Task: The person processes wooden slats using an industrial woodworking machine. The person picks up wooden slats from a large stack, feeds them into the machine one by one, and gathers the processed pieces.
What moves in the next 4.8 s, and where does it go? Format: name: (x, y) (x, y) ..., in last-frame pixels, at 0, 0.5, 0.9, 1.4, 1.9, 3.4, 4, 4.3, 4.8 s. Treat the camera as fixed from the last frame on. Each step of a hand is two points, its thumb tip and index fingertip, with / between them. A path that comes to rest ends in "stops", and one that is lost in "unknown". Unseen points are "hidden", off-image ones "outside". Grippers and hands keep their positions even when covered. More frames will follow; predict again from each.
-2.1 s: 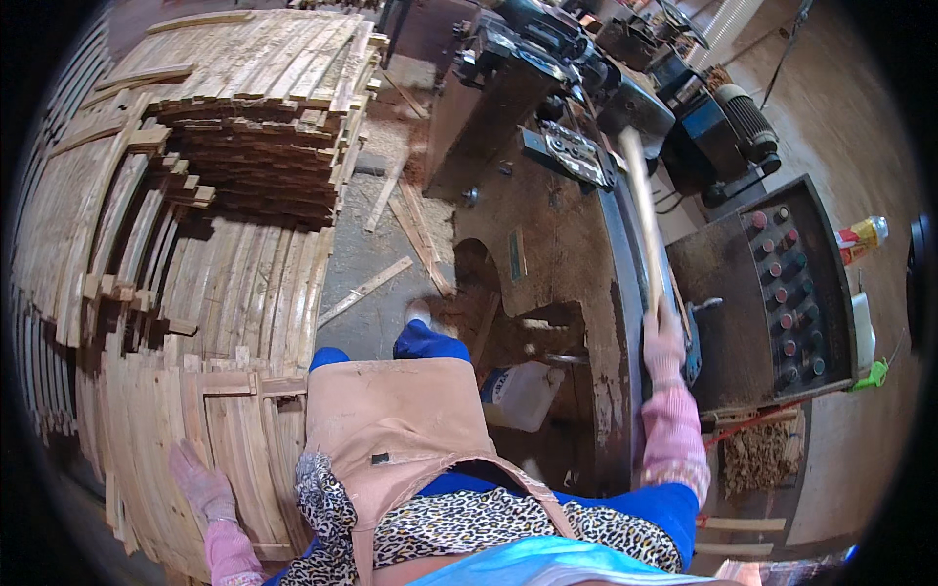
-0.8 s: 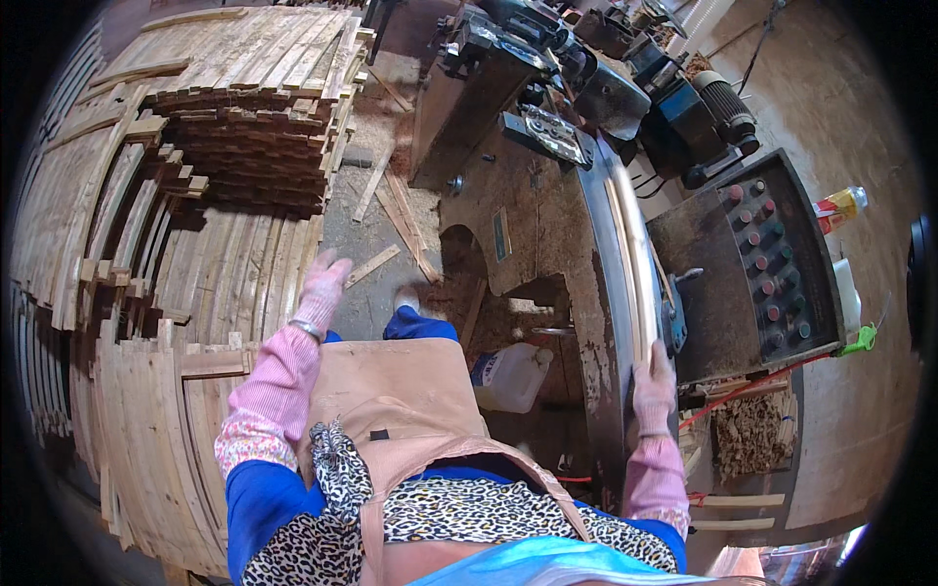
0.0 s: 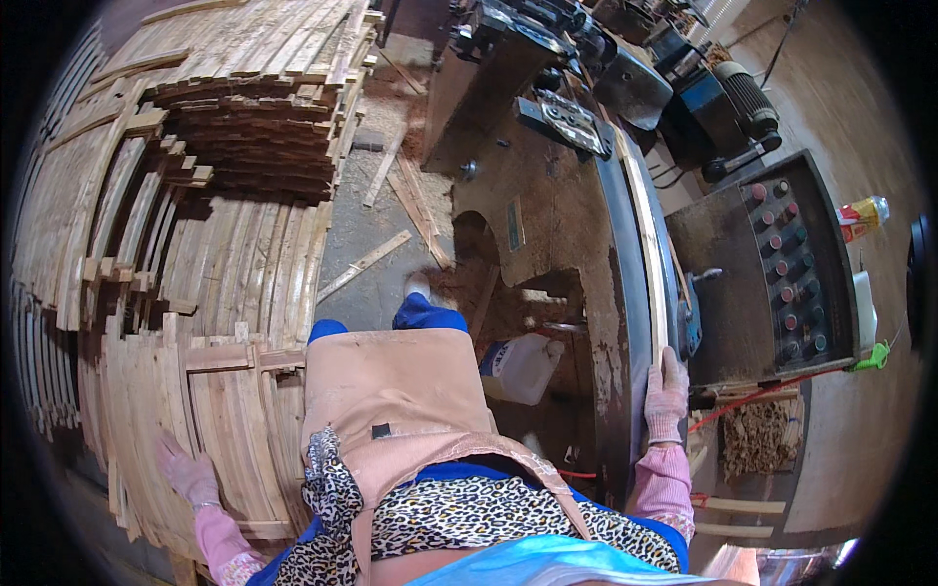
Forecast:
pale wooden slats: (651, 249) (632, 179) (630, 164) hidden hidden hidden hidden hidden hidden
pale wooden slats: (173, 410) (182, 283) (449, 140) (665, 208) (641, 192) hidden hidden hidden hidden
pale wooden slats: hidden hidden hidden hidden hidden (655, 206) (625, 221) (642, 216) hidden
left hand: (198, 457)/(160, 428) (213, 300)/(187, 272) (460, 122)/(445, 120) (340, 258)/(327, 247) (188, 380)/(164, 365) (307, 245)/(299, 238) (121, 400)/(101, 394) (142, 429)/(128, 429) (164, 299)/(164, 303)
right hand: (654, 363)/(667, 344) (649, 234)/(657, 225) (509, 305)/(529, 241) (657, 285)/(673, 268) (650, 277)/(662, 261) (653, 301)/(670, 284) (649, 343)/(656, 329) (655, 300)/(670, 286) (607, 179)/(616, 166)

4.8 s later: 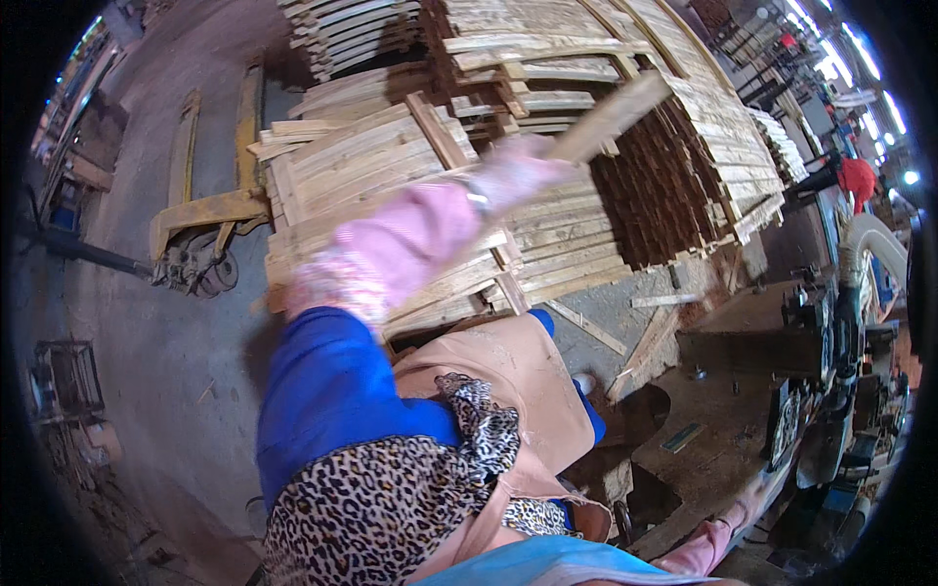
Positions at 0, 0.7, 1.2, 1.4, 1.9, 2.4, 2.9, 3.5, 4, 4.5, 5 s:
pale wooden slats: (550, 158) (707, 559) (786, 490) (752, 514) (705, 555) (769, 492) hidden hidden hidden hidden hidden
pale wooden slats: hidden hidden (301, 125) (301, 125) (294, 129) (297, 107) (743, 188) (725, 534) (802, 492) (704, 544) (767, 485)
pale wooden slats: hidden hidden hidden hidden hidden (285, 110) (687, 111) (775, 377) (764, 325) (733, 315) (741, 284)
left hand: (581, 173)/(560, 168) (689, 338)/(686, 328) (478, 171)/(474, 142) (352, 128)/(353, 99) (295, 152)/(297, 130) (265, 186)/(253, 175) (587, 267)/(585, 231) (662, 424)/(665, 414) (646, 382)/(653, 357) (621, 374)/(628, 354) (629, 360)/(633, 332)
right hand: (759, 475)/(769, 475) (633, 583)/outside (736, 530)/(748, 530) (707, 528)/(720, 526) (678, 565)/(688, 566) (743, 516)/(747, 518) (653, 333)/(701, 297) (664, 569)/(684, 575) (753, 513)/(772, 521) outside (736, 517)/(740, 520)

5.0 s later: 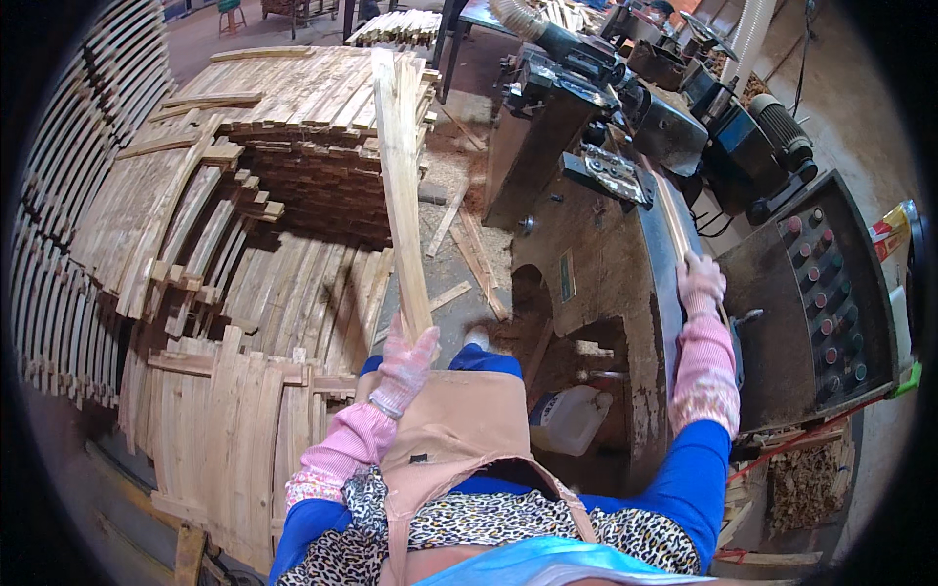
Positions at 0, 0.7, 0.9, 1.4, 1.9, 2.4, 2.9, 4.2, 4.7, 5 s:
pale wooden slats: (402, 198) (688, 266) (712, 287) (677, 203) (676, 246) (656, 215) hidden hidden hidden hidden
pale wooden slats: hidden hidden hidden hidden (258, 427) (375, 244) (690, 298) (674, 224) (660, 194) hidden
pale wooden slats: hidden hidden hidden hidden hidden hidden hidden (255, 323) (549, 193) (692, 292)
left hand: (436, 332)/(417, 311) (538, 378)/(544, 326) (475, 379)/(464, 341) (346, 385)/(322, 350) (272, 468)/(245, 438) (380, 219)/(379, 209) (426, 298)/(417, 284) (264, 340)/(242, 310) (503, 184)/(491, 169) (411, 293)/(400, 282)
right hand: (684, 264)/(690, 260) (683, 392)/(708, 363) (699, 380)/(725, 363) (689, 288)/(698, 274) (691, 313)/(702, 299) (522, 312)/(520, 268) (689, 388)/(713, 362) (686, 269)/(692, 265) (591, 337)/(617, 289) (696, 384)/(718, 357)

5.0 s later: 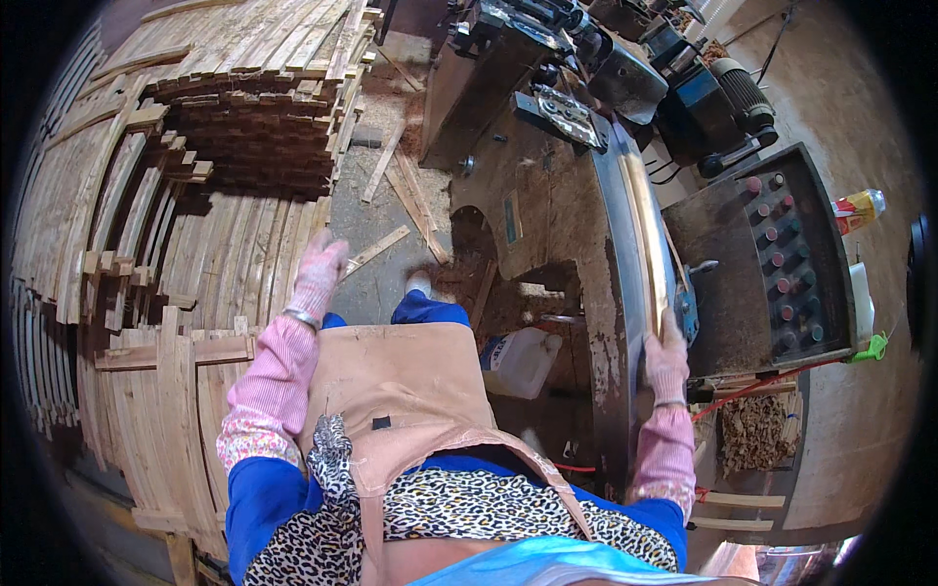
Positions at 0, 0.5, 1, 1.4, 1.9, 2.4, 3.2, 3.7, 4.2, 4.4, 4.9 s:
pale wooden slats: (648, 242) (642, 133) (636, 208) (626, 160) (623, 139) hidden hidden hidden hidden hidden hidden
pale wooden slats: (173, 418) (173, 418) (176, 401) (203, 254) (493, 148) (647, 194) (664, 145) (642, 236) (630, 166) (618, 183) hidden
pale wooden slats: hidden hidden hidden (213, 274) (423, 195) (349, 255) (303, 298) (290, 319) (272, 281) (283, 247) (651, 240)
left hand: (348, 246)/(335, 234) (252, 325)/(215, 307) (198, 445)/(154, 416) (216, 284)/(215, 267) (414, 172)/(429, 154) (350, 240)/(358, 233) (313, 283)/(312, 280) (298, 300)/(294, 302) (261, 261)/(265, 257) (279, 220)/(275, 218) (376, 252)/(373, 239)
right hand: (651, 333)/(672, 306) (634, 192)/(648, 182) (653, 297)/(667, 280) (613, 189)/(621, 176) (537, 289)/(555, 228) (651, 286)/(675, 275) (656, 202)/(678, 195) (651, 324)/(660, 311) (637, 197)/(642, 191) (512, 227)/(507, 193) (640, 352)/(668, 321)

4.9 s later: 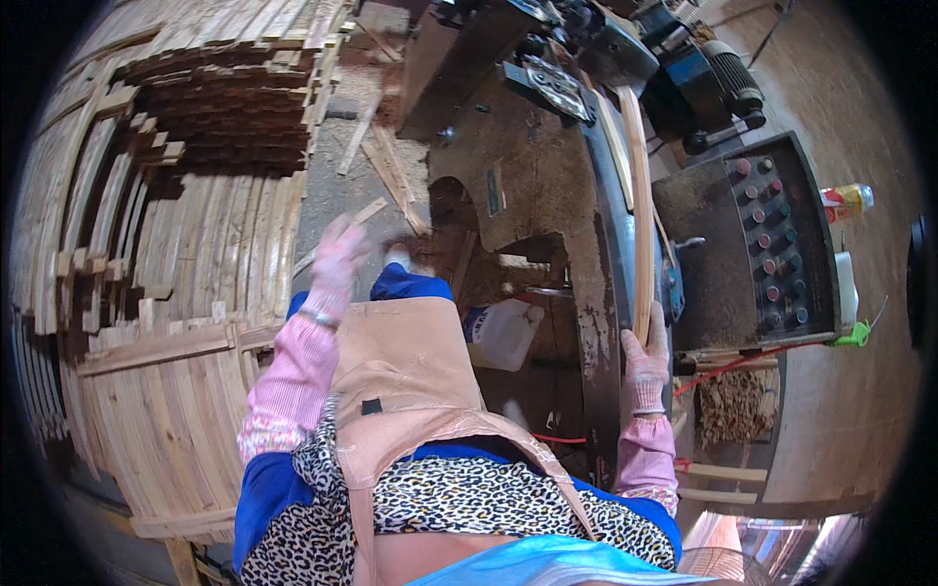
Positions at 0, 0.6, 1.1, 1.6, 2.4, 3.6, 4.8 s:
pale wooden slats: (640, 217) (625, 89) (643, 197) (630, 112) (614, 150) (648, 102) (636, 102)
brownish wooden spacer slats: (155, 350) (155, 350) (156, 352) (155, 353) (167, 357) (179, 140) (179, 140)
left hand: (360, 227)/(356, 213) (271, 292)/(248, 283) (161, 328)/(134, 344) (157, 321)/(128, 342) (171, 348)/(138, 360) (207, 351)/(178, 343) (194, 461)/(167, 458)
right hand: (629, 328)/(656, 298) (617, 155)/(639, 146) (643, 296)/(666, 276) (635, 185)/(645, 177) (617, 179)/(623, 170) (632, 170)/(647, 164) (633, 167)/(649, 159)

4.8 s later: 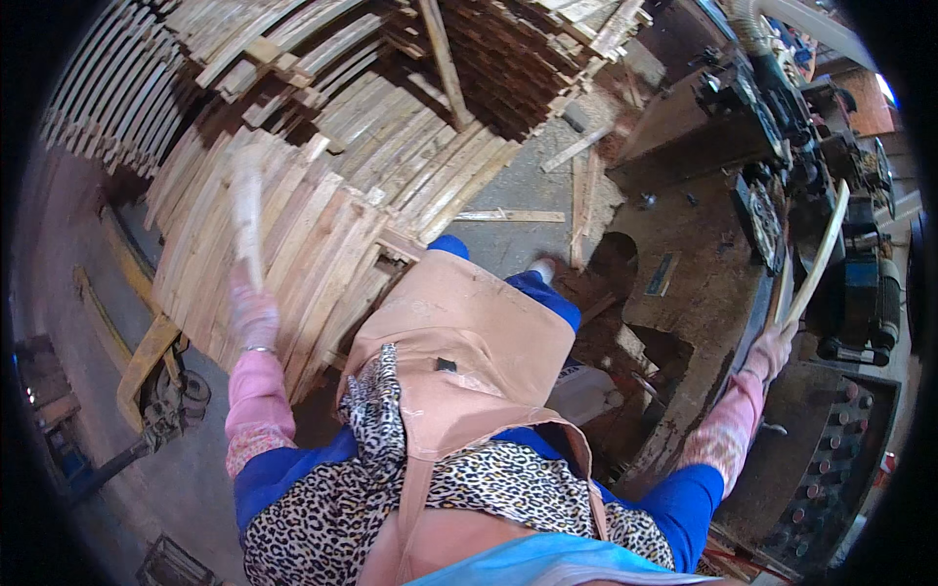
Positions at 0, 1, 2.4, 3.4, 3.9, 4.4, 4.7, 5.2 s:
pale wooden slats: (813, 264) (785, 294) hidden hidden hidden hidden hidden hidden
pale wooden slats: (246, 234) (488, 122) (758, 360) (802, 273) hidden hidden hidden hidden
pale wooden slats: hidden hidden (331, 289) (757, 257) (814, 296) (773, 321) (770, 335) (780, 312)
pale wooden slats: hidden hidden hidden hidden hidden (319, 271) (319, 271) (499, 138)
left hand: (253, 295)/(230, 275) (484, 136)/(476, 114) (330, 338)/(311, 288) (686, 239)/(678, 196) (513, 240)/(507, 220) (347, 288)/(325, 243) (331, 301)/(310, 256) (518, 109)/(503, 92)
right hand: (779, 319)/(793, 320) (705, 267)/(716, 247) (708, 446)/(728, 438) (695, 372)/(730, 344) (770, 349)/(788, 348) (733, 405)/(751, 395) (736, 408)/(748, 401) (684, 280)/(693, 243)

